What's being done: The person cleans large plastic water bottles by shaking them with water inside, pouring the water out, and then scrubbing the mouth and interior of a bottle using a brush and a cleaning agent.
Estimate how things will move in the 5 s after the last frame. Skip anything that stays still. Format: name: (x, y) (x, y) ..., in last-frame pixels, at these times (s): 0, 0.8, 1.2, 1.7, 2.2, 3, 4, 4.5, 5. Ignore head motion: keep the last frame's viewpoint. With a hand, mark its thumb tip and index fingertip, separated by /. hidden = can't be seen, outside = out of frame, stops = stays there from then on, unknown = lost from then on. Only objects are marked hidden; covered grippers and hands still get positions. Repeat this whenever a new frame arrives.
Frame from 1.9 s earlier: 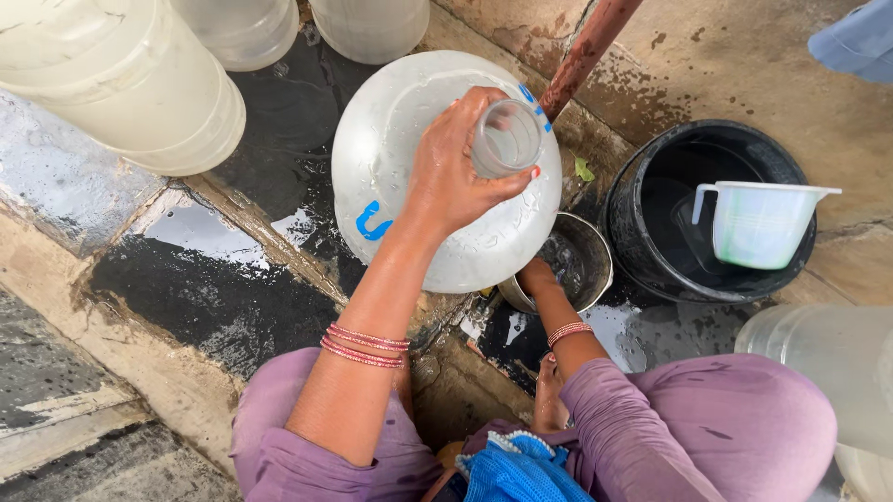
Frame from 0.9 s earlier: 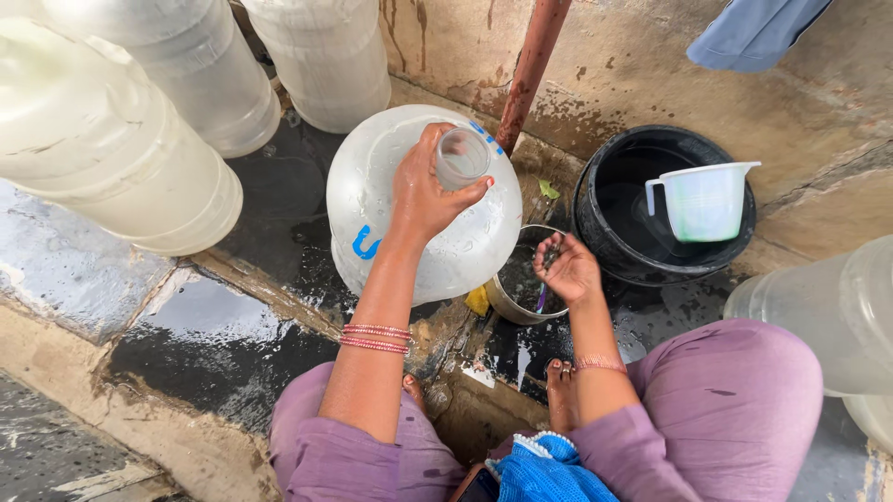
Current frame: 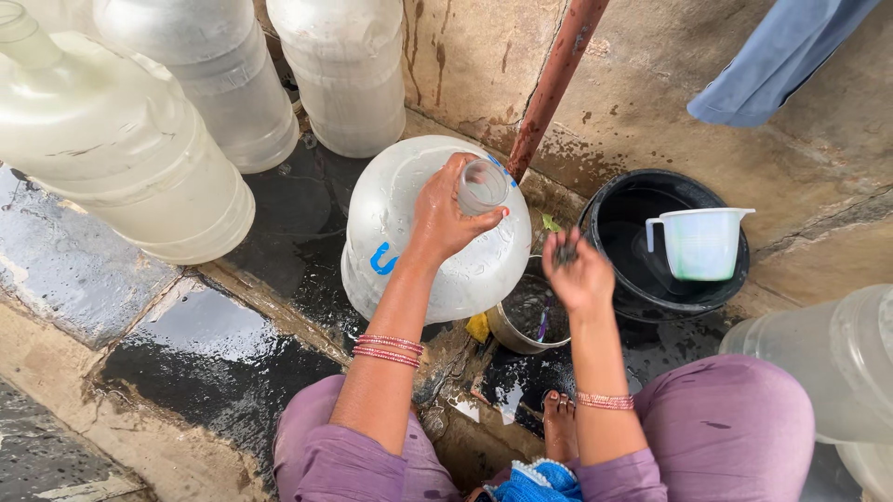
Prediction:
large clear water bottle with blue lettering: (434, 231) (434, 235) (434, 238) (445, 240) (439, 233) (400, 202) (407, 216) (406, 217) (404, 224)
purple toothbrush: (543, 322) (543, 322) (543, 322) hidden hidden (528, 143) (469, 195) (459, 197) (476, 175)
left hand: (507, 213)/(476, 166) (506, 208)/(479, 165) (507, 212)/(479, 167) (518, 214)/(488, 172) (523, 203)/(488, 152) (446, 192)/(432, 140) (436, 239)/(429, 181) (444, 232)/(422, 176) (451, 237)/(426, 180)
right hand: (580, 240)/(574, 233) (550, 118)/(512, 122) (588, 228)/(572, 235) (529, 298)/(542, 300) (532, 312)/(536, 298) (562, 144)/(549, 120) (450, 162)/(454, 156) (441, 165)/(439, 170) (481, 124)/(472, 138)

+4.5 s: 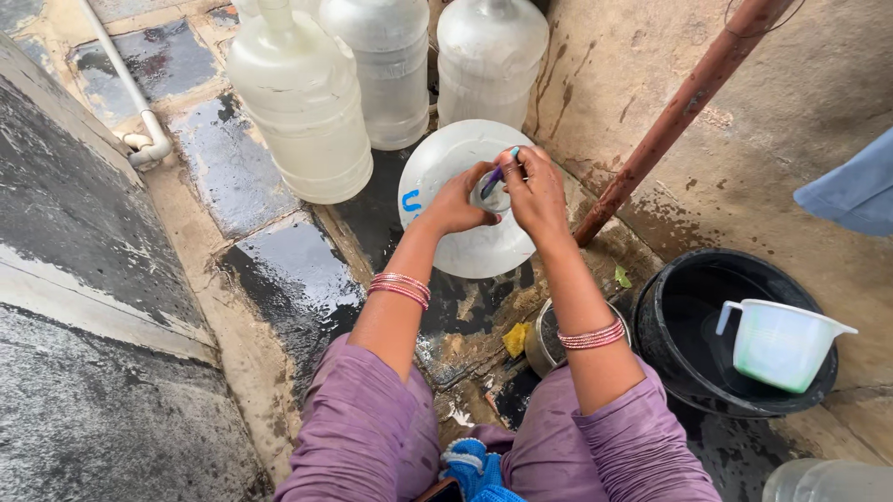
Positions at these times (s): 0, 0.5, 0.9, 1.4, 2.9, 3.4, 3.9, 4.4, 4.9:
large clear water bottle with blue lettering: (470, 199) (466, 204) (457, 197) (457, 197) (476, 192) (481, 186) (490, 191) stops
purple toothbrush: (498, 173) (515, 157) (505, 162) (494, 164) (511, 156) (521, 146) (544, 144) (551, 145) (555, 146)
left hand: (497, 221)/(495, 170) (502, 227)/(496, 174) (501, 217)/(490, 169) (499, 220)/(490, 165) (515, 212)/(514, 163) (533, 198)/(527, 155) (534, 214)/(526, 164) (530, 216)/(529, 167) (526, 218)/(529, 170)
right hand: (503, 156)/(503, 161) (543, 128)/(536, 140) (529, 141)/(524, 150) (514, 140)/(510, 153) (518, 141)/(522, 149) (525, 141)/(524, 152) (568, 131)/(561, 140) (574, 130)/(565, 144) (582, 129)/(575, 142)

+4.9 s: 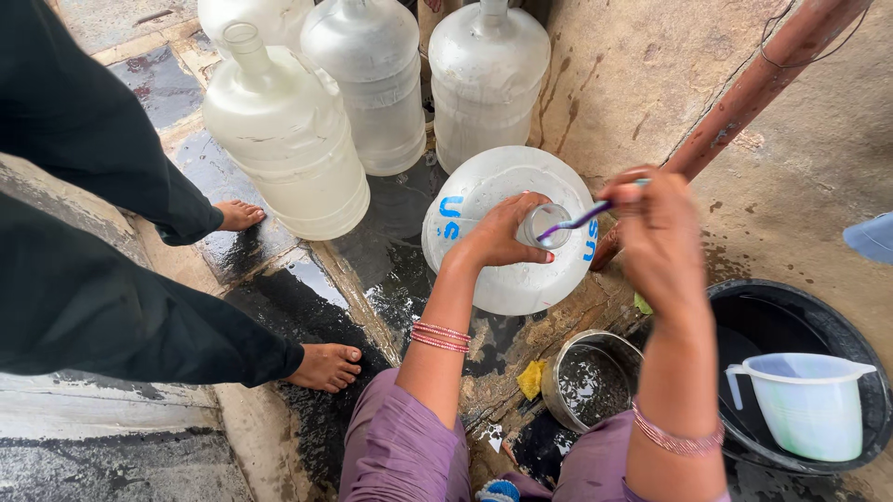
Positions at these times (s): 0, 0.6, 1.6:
purple toothbrush: (587, 215) (571, 221) (567, 233)
left hand: (546, 264)/(549, 207) (529, 260)/(546, 209) (514, 254)/(547, 217)
right hand: (618, 182)/(608, 194) (597, 196)/(588, 200) (575, 220)/(576, 223)

